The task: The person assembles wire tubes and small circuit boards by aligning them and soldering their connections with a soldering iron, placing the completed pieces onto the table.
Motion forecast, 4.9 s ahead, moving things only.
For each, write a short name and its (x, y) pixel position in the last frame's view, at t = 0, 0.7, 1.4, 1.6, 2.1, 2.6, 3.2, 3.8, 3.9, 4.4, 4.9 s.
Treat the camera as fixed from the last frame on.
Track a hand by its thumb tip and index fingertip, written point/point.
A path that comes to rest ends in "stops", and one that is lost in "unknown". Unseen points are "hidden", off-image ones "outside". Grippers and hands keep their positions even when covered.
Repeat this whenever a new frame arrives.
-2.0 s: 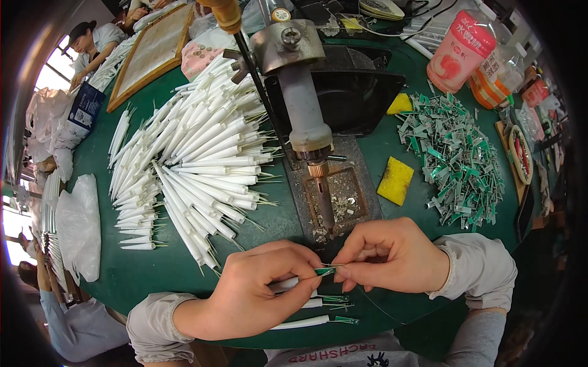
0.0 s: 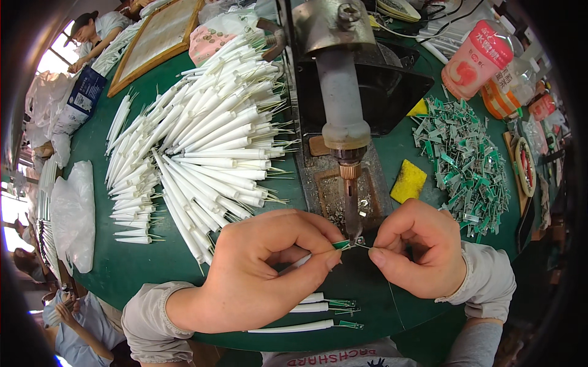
white wire tube: (294, 266) hidden hidden (298, 273) (279, 289) stops
small green circuit board: (343, 245) (338, 238) (339, 256) (340, 267) (337, 288) stops
white wire tube: hidden hidden hidden hidden (257, 199) (300, 291) (299, 293) (299, 294) (295, 293) (295, 287) (293, 292)
small green circuit board: hidden hidden hidden (429, 149) (391, 215) (356, 269) (350, 284) (349, 287) (348, 286) (343, 275) (342, 276)
thin solder wire: (390, 292) (383, 290) (449, 257) (447, 262) (426, 289) (411, 308) (393, 306) hidden hidden hidden (395, 312)
left hand: (330, 260)/(329, 255) (323, 250)/(320, 248) (321, 265)/(321, 266) (322, 277)/(322, 276) (265, 227)/(274, 212) (303, 302)/(315, 291) (318, 293)/(327, 285) (325, 295)/(332, 287) (328, 296)/(333, 286) (322, 292)/(324, 283) (321, 291)/(324, 286)
right hand: (371, 255)/(384, 245) (371, 249)/(381, 240) (431, 157)/(442, 152) (433, 159)/(443, 153) (401, 227)/(405, 214) (370, 281)/(369, 266) (363, 289)/(352, 278) (364, 291)/(359, 286) (365, 287)/(358, 283) (366, 279)/(363, 269) (365, 281)/(360, 269)

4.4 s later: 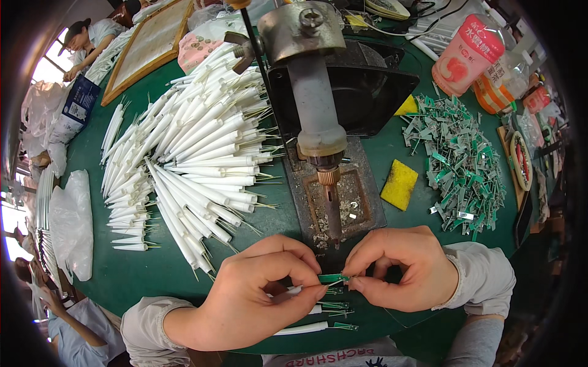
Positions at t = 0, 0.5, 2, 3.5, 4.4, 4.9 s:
white wire tube: (287, 291) (285, 295) (280, 266) (272, 293) stops
small green circuit board: (333, 278) (331, 279) (324, 245) (335, 296) stops
white wire tube: hidden hidden hidden (251, 203) (250, 292) (263, 296)
small green circuit board: hidden hidden hidden (410, 128) (365, 281) (340, 290)
thin solder wire: hidden (387, 314) (374, 292) (434, 251) (415, 288) (399, 313)
left hand: (314, 295)/(316, 286) (313, 294)/(315, 289) (314, 259)/(308, 256) (245, 224)/(262, 204) (303, 309)/(314, 303) (315, 301)/(322, 293)
right hand: (357, 281)/(354, 271) (357, 283)/(351, 272) (355, 257)/(368, 248) (424, 159)/(421, 147) (371, 292)/(369, 278) (362, 292)/(350, 282)

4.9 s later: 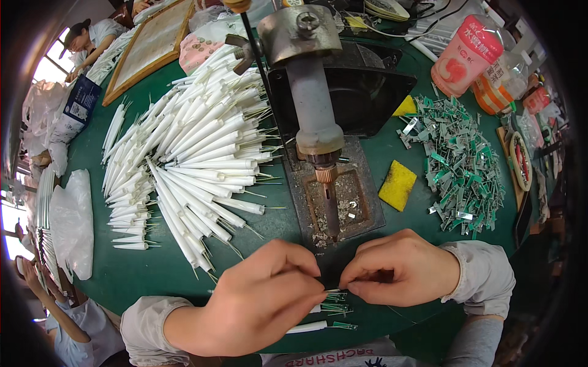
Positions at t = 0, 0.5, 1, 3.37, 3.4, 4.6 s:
white wire tube: (262, 295) (245, 304) (275, 290) (285, 262) (285, 262) hidden
small green circuit board: (338, 290) (337, 295) (335, 283) (332, 247) (332, 247) (327, 239)
thin solder wire: (397, 313) (373, 313) (384, 315) (388, 294) (386, 295) (368, 291)
left hand: (313, 300)/(320, 292) (312, 306)/(323, 305) (318, 299)/(315, 293) (318, 260)/(317, 255) (319, 259)/(318, 254) (313, 249)/(308, 251)
right hand: (360, 291)/(349, 282) (350, 305)/(341, 301) (353, 286)/(350, 277) (358, 264)/(369, 253) (357, 265)/(369, 254) (352, 254)/(363, 244)

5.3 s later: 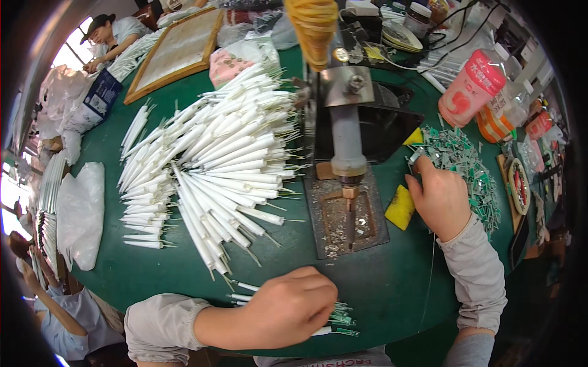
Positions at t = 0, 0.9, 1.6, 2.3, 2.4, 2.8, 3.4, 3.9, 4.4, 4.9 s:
white wire tube: hidden hidden (300, 295) (297, 295) (297, 297) (297, 300) (295, 293) (300, 282) (300, 277) (301, 272)
small green circuit board: (415, 157) (410, 195) (358, 287) (336, 283) (335, 284) (335, 285) (337, 283) (339, 271) (338, 258) (343, 256)
thin solder wire: (432, 271) hidden hidden (370, 315) (370, 314) (370, 315) (367, 313) (369, 304) (388, 294) (374, 296)
left hand: (328, 306)/(326, 303) (293, 252)/(292, 238) (323, 297)/(326, 288) (321, 296)/(322, 290) (320, 297)/(321, 291) (320, 299)/(321, 294) (322, 290)/(322, 291) (324, 281)/(324, 281) (325, 269)/(325, 268) (329, 268)/(327, 267)
right hand: (414, 178)/(421, 172) (421, 205)/(426, 197) (373, 284)/(377, 277) (351, 278)/(352, 276) (351, 279)/(352, 277) (350, 281)/(351, 279) (353, 278)/(353, 277) (359, 271)/(354, 262) (367, 259)/(375, 254) (362, 264)/(371, 256)

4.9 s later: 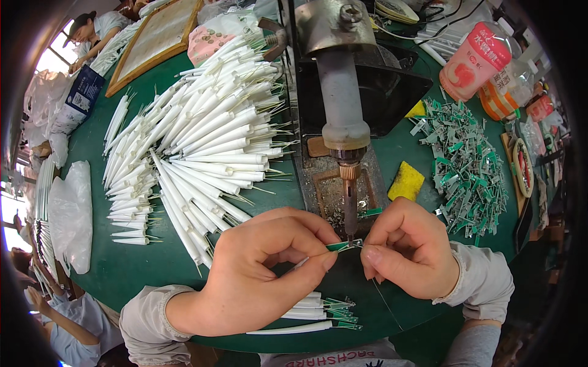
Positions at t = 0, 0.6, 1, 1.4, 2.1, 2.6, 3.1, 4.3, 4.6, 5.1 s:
white wire tube: (296, 265) (288, 273) (283, 277) (279, 280) (275, 270) hidden hidden hidden hidden hidden
small green circuit board: (343, 246) (341, 242) (336, 242) (335, 282) (326, 255) hidden hidden hidden hidden hidden
small green circuit board: (369, 212) (369, 212) (369, 212) (372, 214) hidden hidden hidden (340, 274) stops
thin solder wire: (379, 292) (375, 292) (404, 290) (426, 287) (421, 288) hidden hidden (376, 305) stops
left hand: (328, 261)/(325, 260) (328, 257)/(325, 255) (318, 255)/(313, 254) (322, 287)/(318, 285) (238, 218)/(242, 204) (321, 254)/(319, 241) (351, 308)/(350, 297) (323, 294)/(322, 288) (323, 292)/(320, 291) (322, 287)/(323, 286)
right hand: (366, 255)/(375, 246) (364, 251)/(369, 241) (369, 266)/(381, 258) (385, 219)/(389, 206) (402, 227)/(395, 212) (402, 240)/(405, 232) (370, 284)/(370, 276) (358, 280)/(356, 263) (359, 284)/(358, 270) (357, 280)/(355, 269)

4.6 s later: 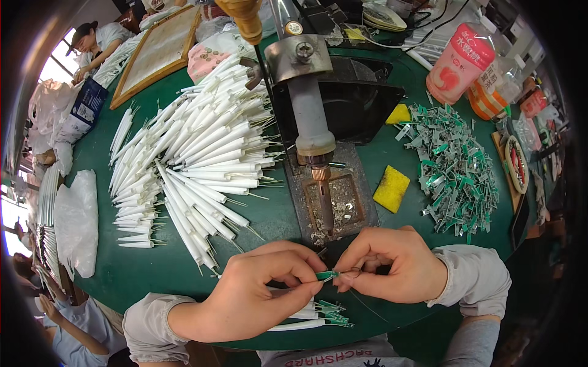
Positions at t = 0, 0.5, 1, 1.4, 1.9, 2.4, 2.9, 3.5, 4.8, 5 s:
white wire tube: (280, 290) (280, 288) (279, 266) (281, 264) (274, 273) (269, 280) (264, 285) (270, 287) hidden hidden
small green circuit board: (327, 274) (326, 273) (326, 246) (331, 240) (326, 235) (319, 241) (324, 288) (325, 293) stops
thin solder wire: (363, 303) (362, 302) (383, 295) (373, 289) (366, 286) (409, 271) (436, 260) (431, 261) (366, 306) (364, 307)
left hand: (313, 288)/(310, 286) (312, 283)/(313, 282) (312, 258)/(314, 256) (314, 253)/(316, 251) (316, 248)/(313, 247) (307, 253)/(303, 253) (306, 292)/(306, 290) (249, 218)/(254, 200) (311, 290)/(314, 281) (314, 289)/(313, 282)
right hand: (347, 280)/(346, 266) (345, 276)/(342, 265) (354, 266)/(357, 254) (351, 252)/(360, 240) (348, 250)/(358, 239) (352, 293)/(362, 279) (419, 155)/(417, 149) (424, 163)/(423, 151) (349, 285)/(348, 270) (347, 281)/(347, 268)

